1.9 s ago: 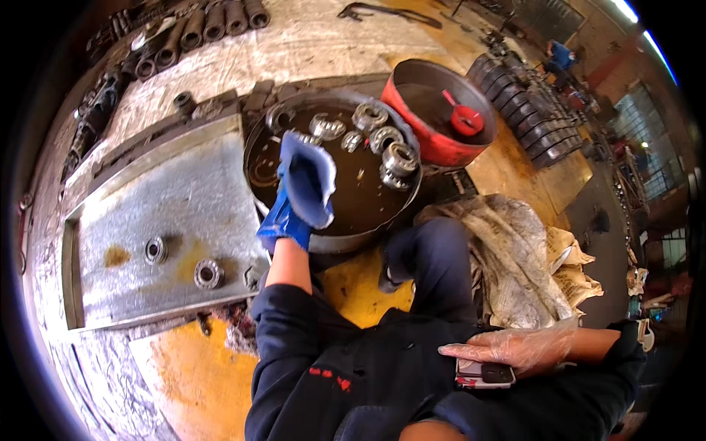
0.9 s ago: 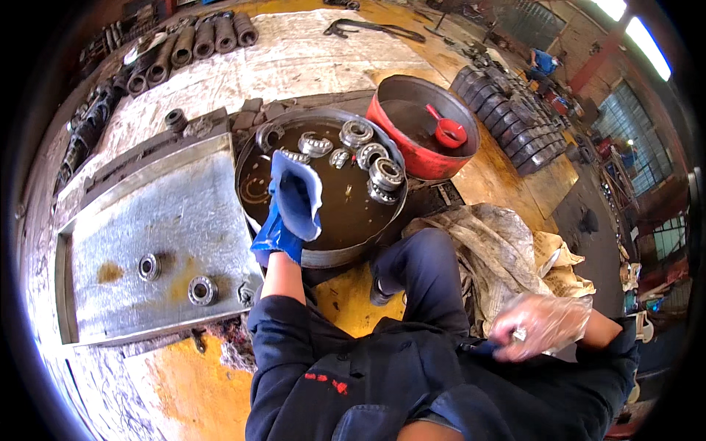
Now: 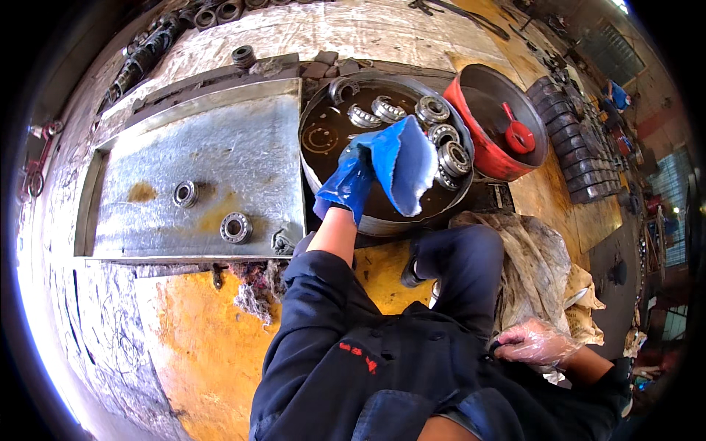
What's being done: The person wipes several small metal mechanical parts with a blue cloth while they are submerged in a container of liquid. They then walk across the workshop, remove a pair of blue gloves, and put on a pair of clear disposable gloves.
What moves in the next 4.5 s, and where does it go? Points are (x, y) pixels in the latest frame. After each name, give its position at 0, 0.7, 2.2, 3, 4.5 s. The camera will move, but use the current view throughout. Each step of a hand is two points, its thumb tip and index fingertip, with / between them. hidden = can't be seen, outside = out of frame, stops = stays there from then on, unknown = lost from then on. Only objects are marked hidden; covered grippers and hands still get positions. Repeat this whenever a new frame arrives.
blue rubber glove: (399, 162) (403, 166) (417, 155) (380, 162) (375, 159)
clear disposable glove: (535, 343) (530, 340) hidden (522, 349) (510, 346)
left hand: (364, 133)/(376, 134) (368, 135)/(379, 133) (372, 142)/(379, 139) (363, 123)/(390, 136) (374, 120)/(386, 142)
right hand: (500, 357)/(498, 352) (502, 362)/(493, 354) (501, 336)/(490, 327) (491, 365)/(486, 356) (484, 362)/(485, 360)

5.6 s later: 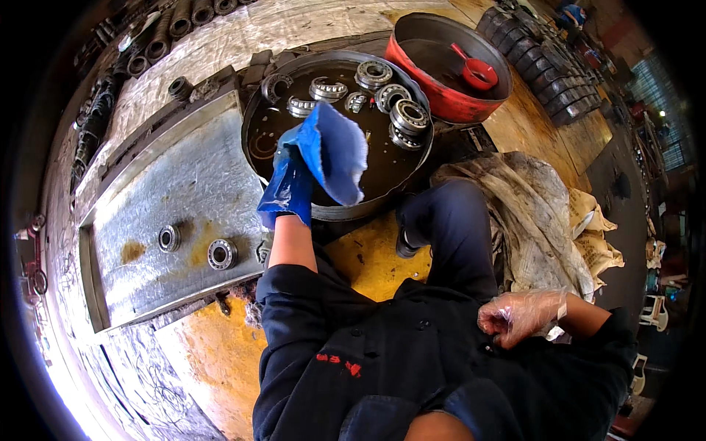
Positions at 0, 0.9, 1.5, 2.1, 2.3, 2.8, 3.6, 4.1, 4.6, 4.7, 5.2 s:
blue rubber glove: (332, 151) (314, 147) (330, 146) (373, 131) (317, 167) (298, 173) (313, 151) (317, 143) (323, 138) (324, 146) (332, 149)
blue rubber glove: (287, 187) (284, 197) (301, 201) (362, 190) (336, 214) (325, 206) (359, 188) (363, 186) (365, 184) (366, 190) (375, 193)
clear disposable glove: (521, 315) (418, 242) (433, 233) (530, 242) (479, 249) (312, 166) (281, 141) (284, 131) (291, 126) (289, 134) (301, 135)
left hand: (273, 127)/(297, 120) (301, 117)/(304, 120) (315, 111)/(319, 115) (342, 84)/(351, 86) (296, 110)/(308, 112) (288, 135)/(299, 130) (317, 127)/(328, 116) (328, 130)/(337, 119) (330, 129)/(340, 117) (331, 129)/(342, 118) (339, 123)/(350, 112)
right hand: (500, 344)/(495, 335) (365, 236)/(351, 211) (387, 216)/(375, 189) (468, 209)/(464, 199) (416, 226)/(388, 223) (304, 172)/(277, 175) (292, 146)/(270, 155) (294, 134)/(272, 144) (304, 135)/(283, 138) (303, 144)/(282, 148) (315, 145)/(291, 151)

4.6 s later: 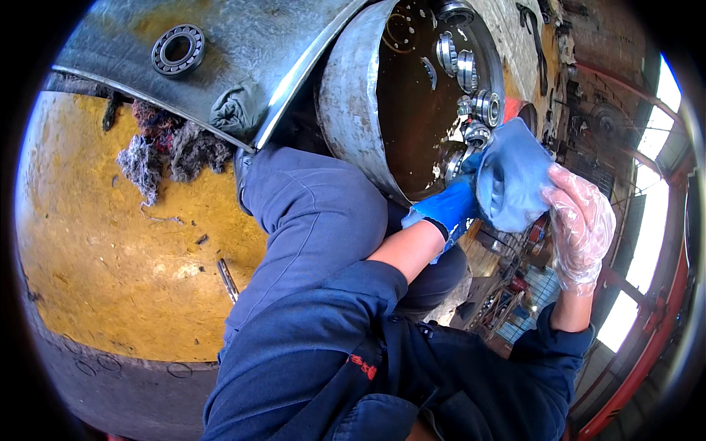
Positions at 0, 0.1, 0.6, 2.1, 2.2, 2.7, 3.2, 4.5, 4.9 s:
blue rubber glove: (513, 176) (503, 180) (496, 183) (475, 181) (478, 178) (501, 249) (626, 151) hidden outside
blue rubber glove: (448, 206) (442, 210) (436, 215) (391, 141) (395, 141) (466, 205) hidden outside outside
left hand: (493, 148)/(508, 157) (492, 149)/(507, 159) (495, 151)/(509, 160) (423, 139)/(414, 123) (428, 137)/(419, 120) (501, 146)/(481, 109) unknown
right hand: (551, 205)/(556, 192) (546, 211)/(550, 197) (543, 221)/(546, 208) (470, 129)/(457, 109) (475, 126)/(460, 107) (507, 199)/(496, 183) (645, 88)/(630, 53) unknown

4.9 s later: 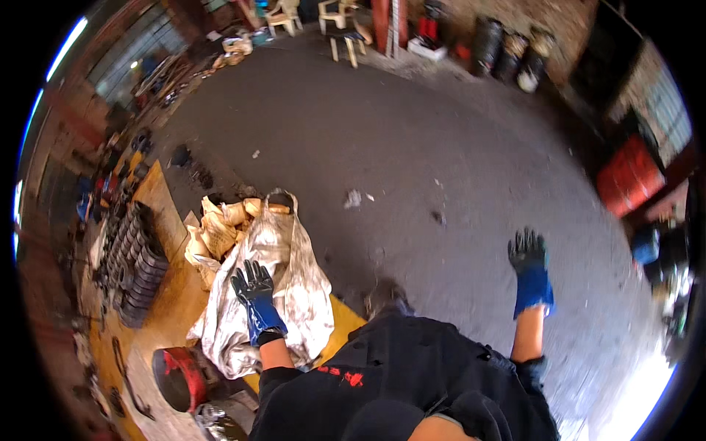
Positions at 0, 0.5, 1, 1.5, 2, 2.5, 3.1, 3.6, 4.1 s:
blue rubber glove: (531, 273) (478, 143) (328, 63) (275, 34) (269, 29) (252, 27) stops
blue rubber glove: (258, 302) (268, 173) (260, 105) (263, 35) (261, 32) (247, 33) (249, 26) stops
clear disposable glove: hidden hidden hidden hidden (277, 43) (259, 34) (258, 27) stops
clear disposable glove: hidden hidden hidden (270, 47) (265, 43) (250, 41) (251, 35) (241, 24) (227, 38)
left hand: (242, 270)/(241, 258) (255, 158)/(257, 154) (250, 99)/(253, 97) (264, 35)/(269, 35) (262, 36)/(267, 36) (248, 35)/(252, 34) (253, 30)/(255, 30) (241, 22)/(245, 23) (226, 37)/(229, 38)
right hand: (539, 236)/(532, 226) (475, 119)/(469, 119) (307, 59)/(304, 63) (270, 49)/(269, 53) (265, 43)/(267, 48) (252, 34)/(250, 37) (252, 26)/(251, 27) (257, 25)/(258, 26) (254, 24)/(256, 25)

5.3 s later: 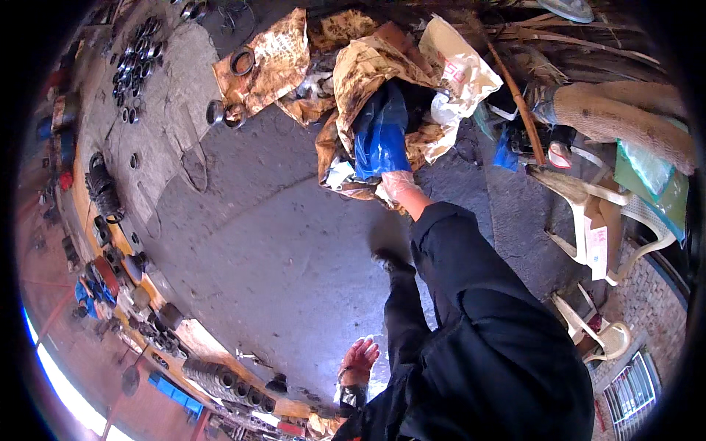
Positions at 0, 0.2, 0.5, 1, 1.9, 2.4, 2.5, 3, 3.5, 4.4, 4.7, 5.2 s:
blue rubber glove: (387, 132) (401, 122) (393, 105) (402, 92) (392, 109) stops
blue rubber glove: (367, 139) (380, 132) (374, 116) (388, 105) (378, 119) stops
clear disposable glove: (397, 186) (403, 168) (392, 132) (396, 111) (388, 318) (367, 342) (362, 392) (350, 408) (350, 393) (337, 410) (376, 363) (382, 328)
clear disposable glove: (357, 367) (360, 363) (362, 357) (369, 360) (353, 404) (337, 421) (336, 422) (324, 428) (323, 413) (303, 404) (316, 385) (341, 327)
left hand: (352, 348)/(361, 339) (354, 348)/(364, 342) (356, 340)/(367, 335) (366, 342)/(375, 339) (379, 403)/(369, 384) (369, 421)/(362, 414) (366, 423)/(362, 415) (348, 433)/(317, 419) (329, 413)/(328, 407) (307, 397)/(309, 390) (327, 375)/(314, 354) (365, 310)/(364, 296)
right hand: (385, 182)/(382, 173) (385, 152)/(388, 148) (378, 126)/(384, 124) (382, 105)/(381, 101) (367, 283)/(349, 286) (332, 329)/(339, 311) (323, 332)/(335, 317) (311, 351)/(310, 350) (315, 347)/(308, 341) (358, 399)/(341, 390) (396, 329)/(403, 316) (404, 320)/(395, 281)

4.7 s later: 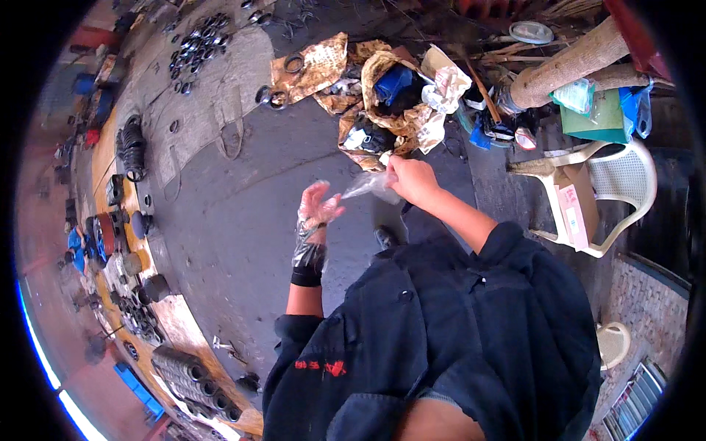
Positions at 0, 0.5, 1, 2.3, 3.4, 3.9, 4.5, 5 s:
clear disposable glove: (372, 185) (377, 168) (392, 118) (403, 86) (400, 73) stops
clear disposable glove: (316, 222) (345, 188) (358, 163) (364, 209) (339, 157) (329, 148) (364, 159) (363, 174)
left hand: (330, 197)/(323, 183) (366, 175)/(366, 169) (370, 144)/(367, 146) (369, 191)/(373, 199) (322, 133)/(341, 133) (326, 121)/(337, 124) (367, 150)/(375, 148) (342, 152)/(360, 148)
right hand: (388, 183)/(394, 171) (394, 159)/(388, 138) (398, 116)/(403, 116) (402, 87)/(409, 87) (386, 93)/(385, 97) (333, 168)/(341, 153) (374, 148)/(379, 151) (378, 160)/(367, 156)

